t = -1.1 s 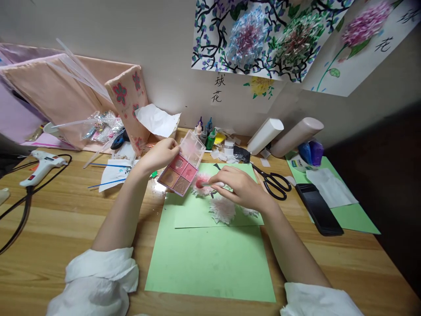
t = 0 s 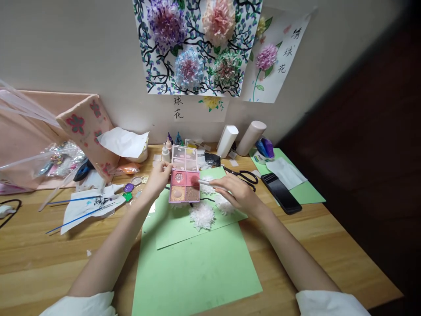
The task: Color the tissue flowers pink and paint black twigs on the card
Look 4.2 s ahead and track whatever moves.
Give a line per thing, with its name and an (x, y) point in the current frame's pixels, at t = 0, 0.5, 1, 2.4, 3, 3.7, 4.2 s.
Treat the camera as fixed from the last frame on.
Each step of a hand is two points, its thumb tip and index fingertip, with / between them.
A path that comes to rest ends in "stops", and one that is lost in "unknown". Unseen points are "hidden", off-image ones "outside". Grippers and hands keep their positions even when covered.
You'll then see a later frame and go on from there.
pink blush palette with clear lid: (185, 176) (175, 168) (174, 167) (190, 175) stops
white-handled makeup brush: (207, 183) (219, 177) (219, 173) (213, 176) (212, 176) (212, 177) (217, 174)
left hand: (177, 165)/(173, 168) (164, 159)/(162, 161) (163, 159)/(161, 160) (179, 166)/(178, 170) (179, 165)/(178, 168) (181, 166)/(180, 170) (182, 167)/(180, 170)
right hand: (218, 192)/(209, 185) (221, 174)/(219, 176) (219, 172)/(218, 174) (218, 181)/(211, 178) (218, 180)/(210, 177) (217, 181)/(209, 177) (222, 174)/(216, 174)

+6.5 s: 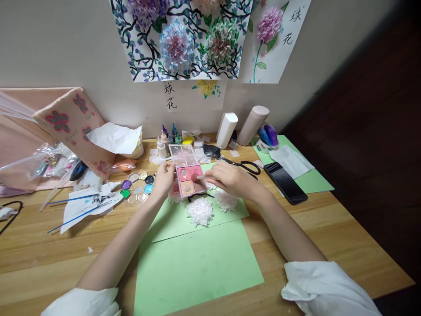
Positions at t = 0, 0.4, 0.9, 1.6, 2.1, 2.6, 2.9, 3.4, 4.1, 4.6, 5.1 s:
pink blush palette with clear lid: (188, 171) (181, 166) (182, 167) (191, 170) (194, 173) (188, 168) (186, 166) (188, 168) (188, 170) (180, 165) (179, 163)
white-handled makeup brush: (209, 178) (215, 172) (218, 172) (202, 175) (207, 180) (221, 165) (222, 166) (211, 164) (210, 175) (218, 174) (221, 171)
left hand: (177, 162)/(176, 165) (169, 158)/(169, 161) (171, 158)/(171, 161) (179, 163)/(180, 165) (182, 165)/(182, 167) (177, 160)/(176, 162) (175, 157)/(174, 162) (176, 160)/(176, 162) (177, 161)/(176, 164) (168, 157)/(167, 159) (167, 156)/(166, 158)
right hand: (208, 180)/(206, 179) (219, 169)/(217, 171) (222, 171)/(220, 172) (209, 180)/(202, 177) (214, 182)/(206, 180) (226, 164)/(221, 166) (226, 167)/(222, 167) (219, 169)/(211, 163) (217, 179)/(209, 177) (221, 172)/(220, 175) (220, 169)/(221, 171)

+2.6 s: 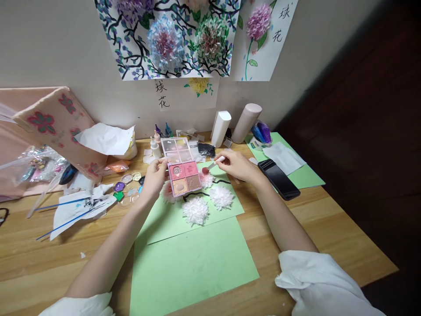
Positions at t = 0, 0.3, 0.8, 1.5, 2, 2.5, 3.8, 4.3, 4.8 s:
pink blush palette with clear lid: (182, 168) (180, 166) (182, 168) (182, 170) (173, 164) (172, 163) (183, 170) (177, 166) (176, 165)
white-handled makeup brush: (215, 163) (215, 165) (204, 163) (204, 174) (212, 173) (215, 169) (206, 173) (214, 168) (211, 166)
left hand: (170, 160)/(169, 162) (169, 157)/(167, 161) (170, 160)/(170, 162) (170, 161)/(170, 164) (160, 157)/(160, 159) (160, 156)/(159, 158) (171, 164)/(169, 165) (164, 161)/(164, 162) (164, 160)/(163, 161)
right hand: (219, 163)/(215, 164) (220, 166)/(216, 165) (211, 167)/(204, 162) (210, 178)/(203, 176) (215, 171)/(214, 174) (214, 168)/(215, 169) (211, 176)/(208, 176) (213, 164)/(214, 166) (211, 162)/(212, 164)

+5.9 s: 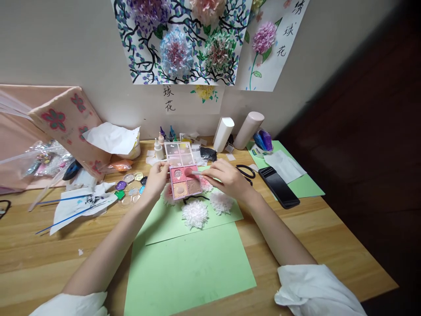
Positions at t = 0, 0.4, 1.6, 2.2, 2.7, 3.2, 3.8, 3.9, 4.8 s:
pink blush palette with clear lid: (183, 171) (184, 171) (181, 170) (176, 165) (178, 167) (190, 175) (188, 173) (188, 174) (213, 190)
white-handled makeup brush: (202, 175) (210, 169) (211, 178) (214, 169) (219, 167) (198, 173) (209, 174) (209, 177) (237, 202)
left hand: (172, 163)/(170, 166) (172, 163)/(171, 166) (170, 162)/(169, 165) (163, 158)/(163, 161) (166, 159)/(166, 162) (178, 166)/(177, 169) (178, 163)/(175, 168) (177, 164)/(175, 168) (207, 177)/(202, 181)
right hand: (206, 178)/(202, 176) (213, 173)/(206, 170) (212, 181)/(210, 182) (213, 168)/(214, 172) (217, 166)/(218, 170) (205, 180)/(199, 176) (211, 175)/(209, 175) (208, 178)/(208, 178) (246, 209)/(241, 204)

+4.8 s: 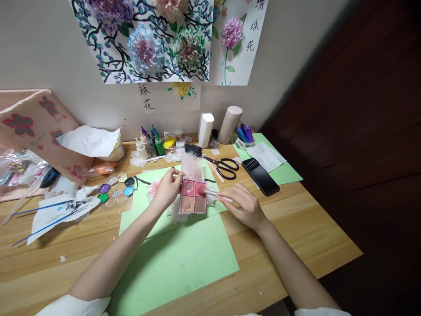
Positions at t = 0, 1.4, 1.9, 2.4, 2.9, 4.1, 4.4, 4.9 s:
pink blush palette with clear lid: (193, 185) (177, 171) (181, 176) (192, 179) (192, 178) (190, 184) (190, 183) (185, 178)
white-handled makeup brush: (215, 194) (218, 193) (226, 184) (210, 193) (209, 193) (221, 191) stops
left hand: (187, 173)/(183, 177) (168, 160)/(164, 163) (175, 162)/(171, 167) (184, 169)/(182, 174) (183, 168)/(181, 173) (184, 172)/(182, 176) (183, 171)/(181, 175) (178, 166)/(175, 171)
right hand: (224, 200)/(218, 196) (225, 193)/(221, 191) (233, 187)/(229, 184) (220, 200)/(212, 194) (220, 201)/(212, 194) (227, 197)/(221, 191) (227, 197)/(221, 193) (229, 193)/(224, 192)

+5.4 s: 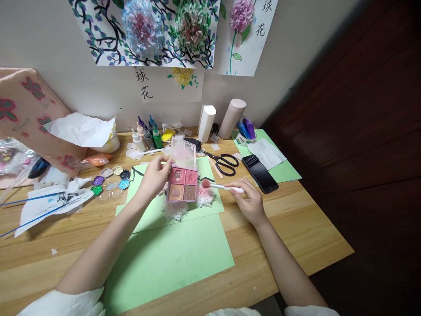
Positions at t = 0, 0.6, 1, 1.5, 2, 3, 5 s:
pink blush palette with clear lid: (183, 172) (193, 168) (201, 170) (199, 165) (196, 160) hidden (222, 168)
white-handled makeup brush: (223, 187) (207, 192) (211, 186) (211, 194) (219, 193) (216, 197) (242, 168)
left hand: (177, 159)/(172, 164) (182, 158)/(181, 163) (194, 160)/(191, 164) (189, 157)/(188, 160) (185, 154)/(185, 156) unknown
right hand: (230, 190)/(225, 187) (218, 202)/(211, 192) (222, 195)/(215, 186) (222, 203)/(214, 195) (228, 200)/(220, 194) (219, 199)/(217, 195) (252, 169)/(245, 167)

